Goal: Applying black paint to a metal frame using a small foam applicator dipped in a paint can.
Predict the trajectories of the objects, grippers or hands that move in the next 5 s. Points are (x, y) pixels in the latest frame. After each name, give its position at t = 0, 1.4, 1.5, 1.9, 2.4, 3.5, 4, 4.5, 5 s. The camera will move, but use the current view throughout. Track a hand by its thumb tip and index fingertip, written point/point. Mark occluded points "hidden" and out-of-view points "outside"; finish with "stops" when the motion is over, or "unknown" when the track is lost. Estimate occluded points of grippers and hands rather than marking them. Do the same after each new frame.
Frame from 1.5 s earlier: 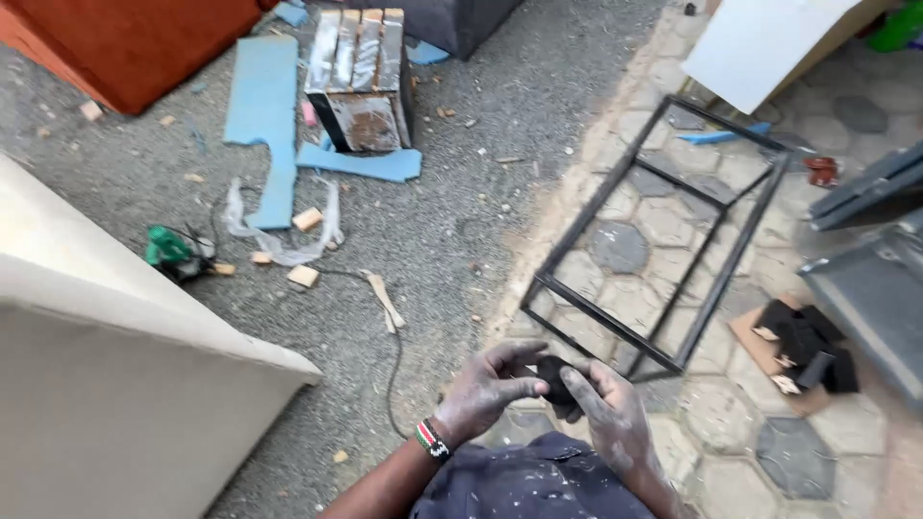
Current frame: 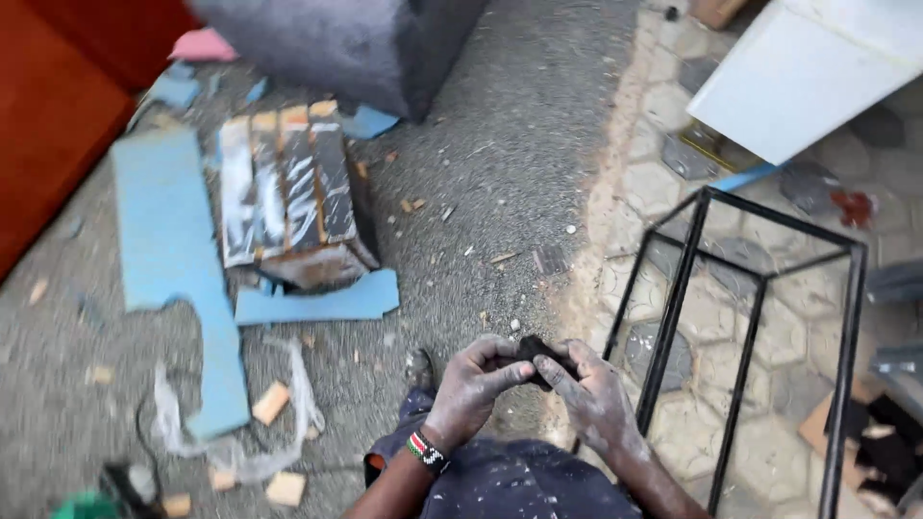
black foam applicator: (539, 360) outside outside outside outside outside outside outside outside
left hand: (529, 372)/(521, 356) outside outside outside outside outside outside outside outside
right hand: (541, 360)/(541, 351) outside outside outside outside outside outside outside outside

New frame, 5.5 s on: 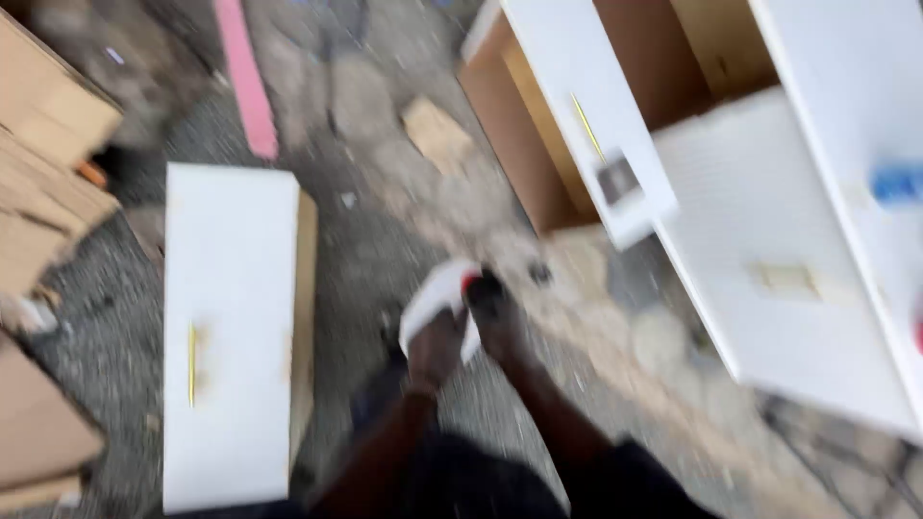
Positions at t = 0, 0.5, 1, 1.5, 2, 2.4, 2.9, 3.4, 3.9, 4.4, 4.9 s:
black foam applicator: (486, 296) (656, 458) (546, 343) (550, 276) (521, 265) (510, 297) (533, 260) (589, 307) (536, 334) (502, 331) (575, 332)
white plastic jerrycan with red label: (437, 307) (552, 367) (473, 306) (468, 221) (458, 228) (450, 239) (455, 237) (474, 283) (447, 275) (453, 278) (479, 247)
red screw cap: (469, 283) (647, 435) (614, 354) (570, 244) (549, 242) (532, 241) (508, 240) (514, 270) hidden hidden hidden
left hand: (466, 303)/(453, 334) (599, 417)/(551, 408) (527, 344)/(507, 336) (517, 262)/(490, 251) (499, 279)/(477, 257) (480, 268)/(453, 245) (502, 249)/(517, 269) (484, 304)/(496, 283) (476, 309)/(500, 306) (481, 323)/(485, 322) (539, 276)/(517, 271)
right hand: (466, 287)/(478, 269) (624, 449)/(645, 424) (569, 357)/(556, 323) (562, 287)/(556, 286) (538, 293)/(531, 264) (527, 278)/(511, 277) (504, 254)/(496, 271) (570, 288)/(560, 319) (516, 347)/(511, 347) (511, 351)/(502, 358) (549, 355)/(548, 358)

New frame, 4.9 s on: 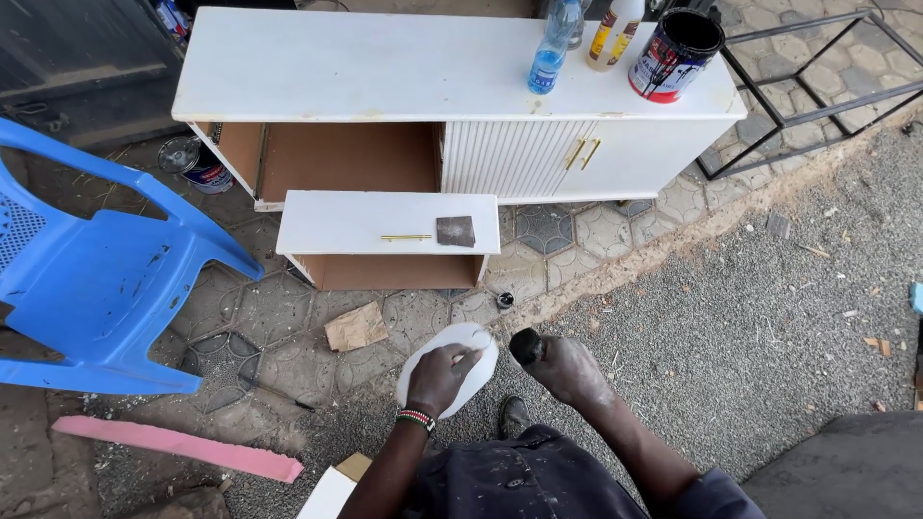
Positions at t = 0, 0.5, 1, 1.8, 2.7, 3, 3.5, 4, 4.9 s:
black foam applicator: (525, 346) (537, 338) (533, 318) hidden hidden (601, 293) (581, 291) (587, 287) (597, 280)
white plastic jerrycan with red label: (448, 369) (484, 363) (468, 329) (433, 289) (470, 241) (476, 271) (474, 308) (468, 285) (533, 328)
red screw cap: hidden (482, 350) hidden hidden hidden hidden hidden hidden (527, 289)
left hand: (480, 350)/(474, 355) (503, 344)/(503, 352) (497, 305)/(490, 318) (580, 273)/(572, 287) (635, 261)/(623, 267) (611, 257)/(598, 264) (576, 248)/(562, 261) (611, 295)/(601, 303) (517, 290)/(515, 279)
right hand: (529, 372)/(534, 370) (517, 363)/(530, 332) (541, 328)/(537, 312) (561, 314)/(558, 306) (575, 309)/(577, 298) (578, 303)/(588, 285) (575, 307)/(573, 278) (568, 314)/(566, 302) (590, 297)/(588, 266)

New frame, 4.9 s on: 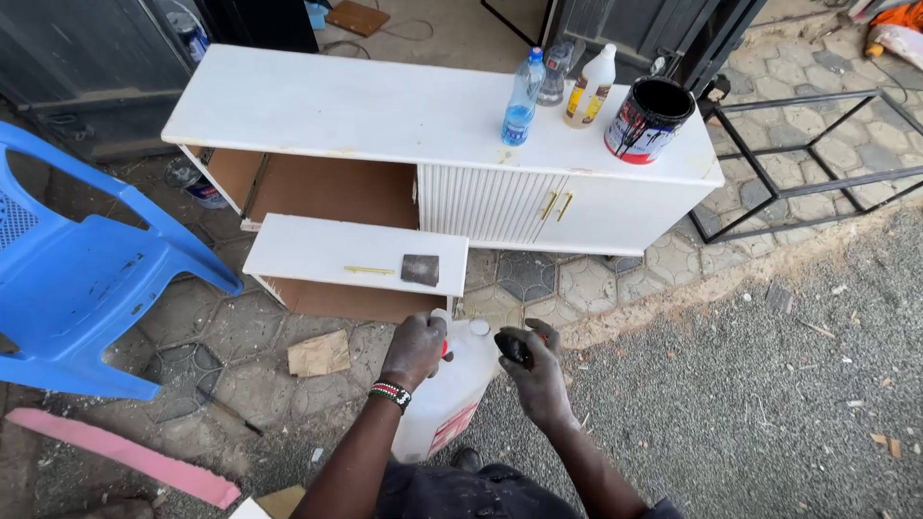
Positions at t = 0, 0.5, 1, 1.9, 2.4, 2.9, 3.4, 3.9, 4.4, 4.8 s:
black foam applicator: (512, 347) (537, 357) (536, 357) (556, 371) (548, 366) (524, 381) (498, 386) (484, 359) (457, 352) (460, 344)
white plastic jerrycan with red label: (444, 389) (461, 371) (466, 379) (463, 394) (471, 408) (459, 424) (422, 431) (445, 422) (435, 443) (427, 432)
red screw cap: (444, 347) (454, 369) (458, 371) hidden hidden hidden hidden hidden hidden (440, 433)
left hand: (435, 347)/(433, 335) (451, 333)/(455, 351) (456, 336)/(457, 356) (486, 355)/(482, 376) (505, 372)/(491, 387) (486, 409)/(489, 389) (462, 427)/(463, 401) (459, 406)/(458, 388) (467, 427)/(466, 412) (434, 393)/(442, 389)
right hand: (502, 364)/(505, 331) (536, 359)/(535, 357) (522, 363)/(521, 361) (516, 369)/(516, 370) (524, 373)/(524, 367) (507, 396)/(514, 393) (484, 408)/(488, 397) (476, 385)/(478, 364) (456, 372)/(462, 369) (438, 349)/(454, 351)

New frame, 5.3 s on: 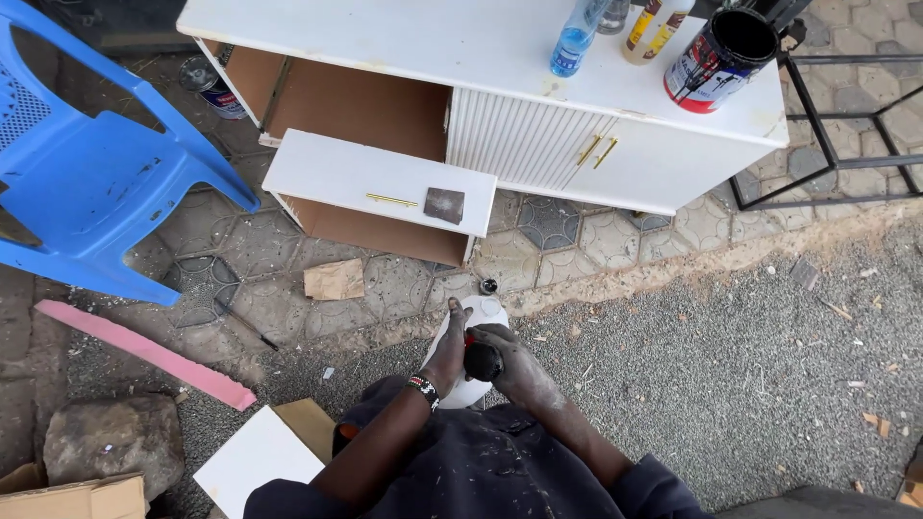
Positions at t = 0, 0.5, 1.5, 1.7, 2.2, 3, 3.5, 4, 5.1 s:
black foam applicator: (483, 362) (522, 340) (540, 299) (544, 298) (512, 244) (539, 213) (543, 203) (649, 227) (750, 150)
white plastic jerrycan with red label: (464, 352) (486, 353) (474, 326) (474, 303) (459, 227) (451, 178) stops
red screw cap: (469, 340) (517, 322) (517, 298) (504, 271) (471, 185) (461, 139) (460, 127) stops
left hand: (452, 298)/(471, 310) (485, 316)/(490, 316) (494, 324)/(496, 301) (484, 301)/(482, 279) (458, 228)/(456, 203) (464, 180)/(455, 164) (514, 178)/(514, 182) (638, 203)/(640, 218) (736, 137)/(741, 140)
right hand: (482, 364)/(470, 334) (529, 351)/(517, 315) (524, 314)/(534, 318) (528, 316)/(534, 311) (503, 256)/(505, 250) (530, 230)/(550, 220) (569, 203)/(563, 207) (659, 227)/(664, 222) (765, 144)/(754, 148)

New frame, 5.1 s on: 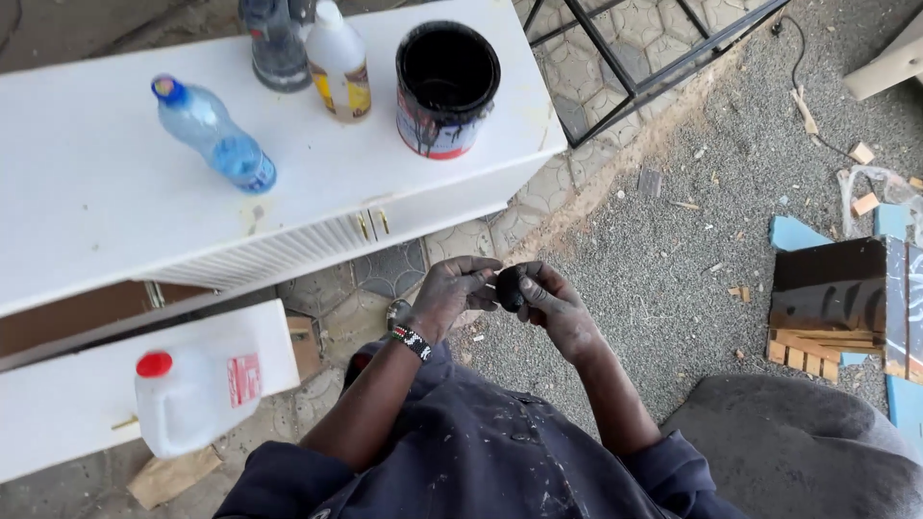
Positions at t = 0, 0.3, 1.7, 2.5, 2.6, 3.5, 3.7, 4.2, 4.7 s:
black foam applicator: (511, 288) (512, 197) (578, 69) (575, 84) (574, 69) (572, 64) (548, 101) (564, 152) (578, 170)
open can of black paint: (444, 89) (444, 89) (491, 105) (494, 111) (493, 108) (474, 124) (452, 149) (467, 182) (472, 179)
left hand: (490, 274)/(499, 268) (440, 164)/(448, 177) (467, 62)/(456, 70) (484, 70)/(461, 65) (480, 74)/(458, 70) (406, 82)/(423, 107) (376, 99)/(404, 123) (391, 138)/(392, 155) (399, 130)/(398, 123)
right hand: (522, 282)/(516, 279) (527, 201)/(521, 194) (555, 53)/(550, 80) (547, 96)/(552, 85) (547, 88)/(548, 69) (540, 105)/(546, 70) (517, 139)/(517, 106) (531, 183)/(528, 144) (534, 195)/(533, 152)

